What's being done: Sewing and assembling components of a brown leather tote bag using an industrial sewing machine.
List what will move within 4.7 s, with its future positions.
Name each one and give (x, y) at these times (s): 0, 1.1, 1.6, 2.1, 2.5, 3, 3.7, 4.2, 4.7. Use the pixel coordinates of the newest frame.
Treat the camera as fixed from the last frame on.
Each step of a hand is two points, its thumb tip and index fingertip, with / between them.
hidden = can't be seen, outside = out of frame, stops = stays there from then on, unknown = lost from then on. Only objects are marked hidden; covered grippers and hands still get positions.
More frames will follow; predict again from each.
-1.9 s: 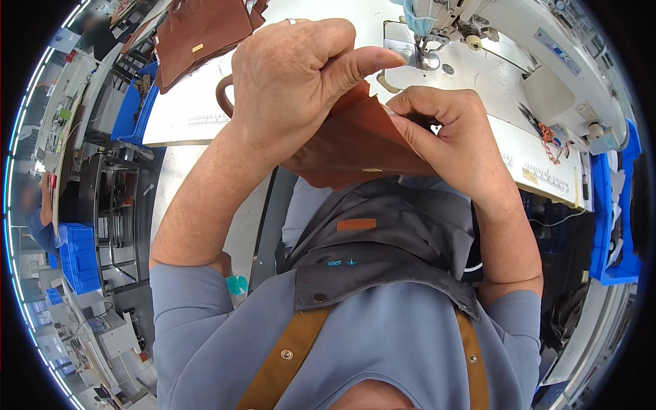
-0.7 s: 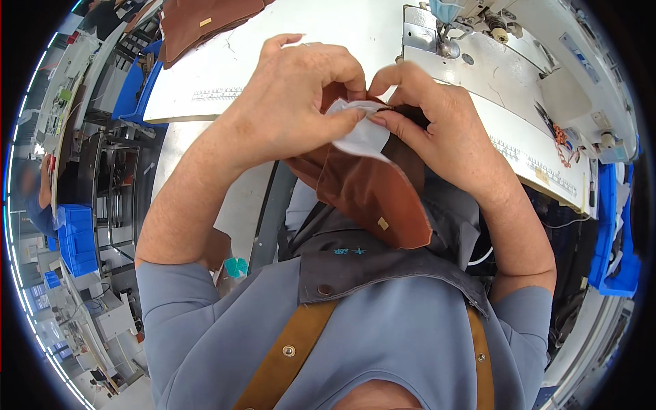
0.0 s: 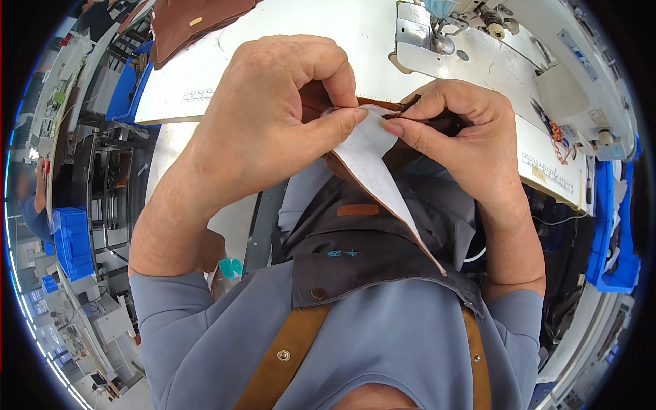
brown leather tote panel with white and dark brown lining: (367, 154) (349, 150) (256, 202) (229, 146) (333, 98) (348, 93) (338, 82) stops
left hand: (347, 112)/(329, 111) (330, 109)/(324, 99) (209, 146)/(214, 137) (202, 91)/(195, 85) (381, 65)/(381, 63) (400, 64)/(404, 51) (386, 94)/(395, 67) (380, 90)/(385, 78) (371, 68)/(385, 60)
right hand: (392, 127)/(403, 125) (367, 121)/(384, 111) (216, 143)/(209, 135) (235, 100)/(231, 90) (383, 101)/(381, 88) (408, 111)/(405, 89) stops

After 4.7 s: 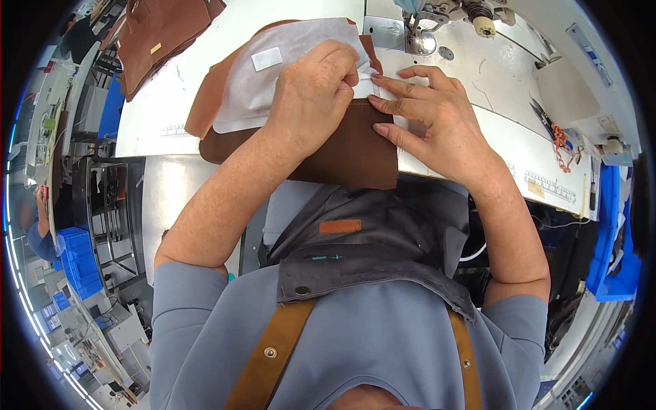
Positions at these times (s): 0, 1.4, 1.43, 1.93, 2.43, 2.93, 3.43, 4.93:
brown leather tote panel with white and dark brown lining: (297, 105) (323, 92) (326, 88) (336, 61) (335, 57) (335, 56) (335, 56) (336, 16)
left hand: (337, 81)/(352, 71) (375, 75)/(389, 56) (379, 70)/(392, 52) (392, 47)/(401, 32) (389, 46)/(397, 30) (393, 45)/(401, 31) (393, 68)/(401, 57) (406, 66)/(403, 44)
right hand: (383, 129)/(381, 103) (407, 108)/(402, 83) (411, 102)/(406, 78) (418, 81)/(417, 59) (413, 82)/(411, 60) (416, 80)/(416, 59) (419, 79)/(421, 62) (427, 65)/(425, 46)

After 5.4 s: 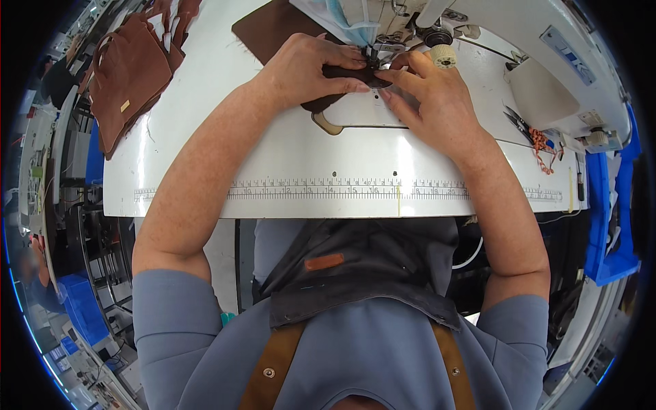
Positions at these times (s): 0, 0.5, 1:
left hand: (359, 89)/(359, 63) (354, 60)/(342, 42) (349, 60)/(335, 68)

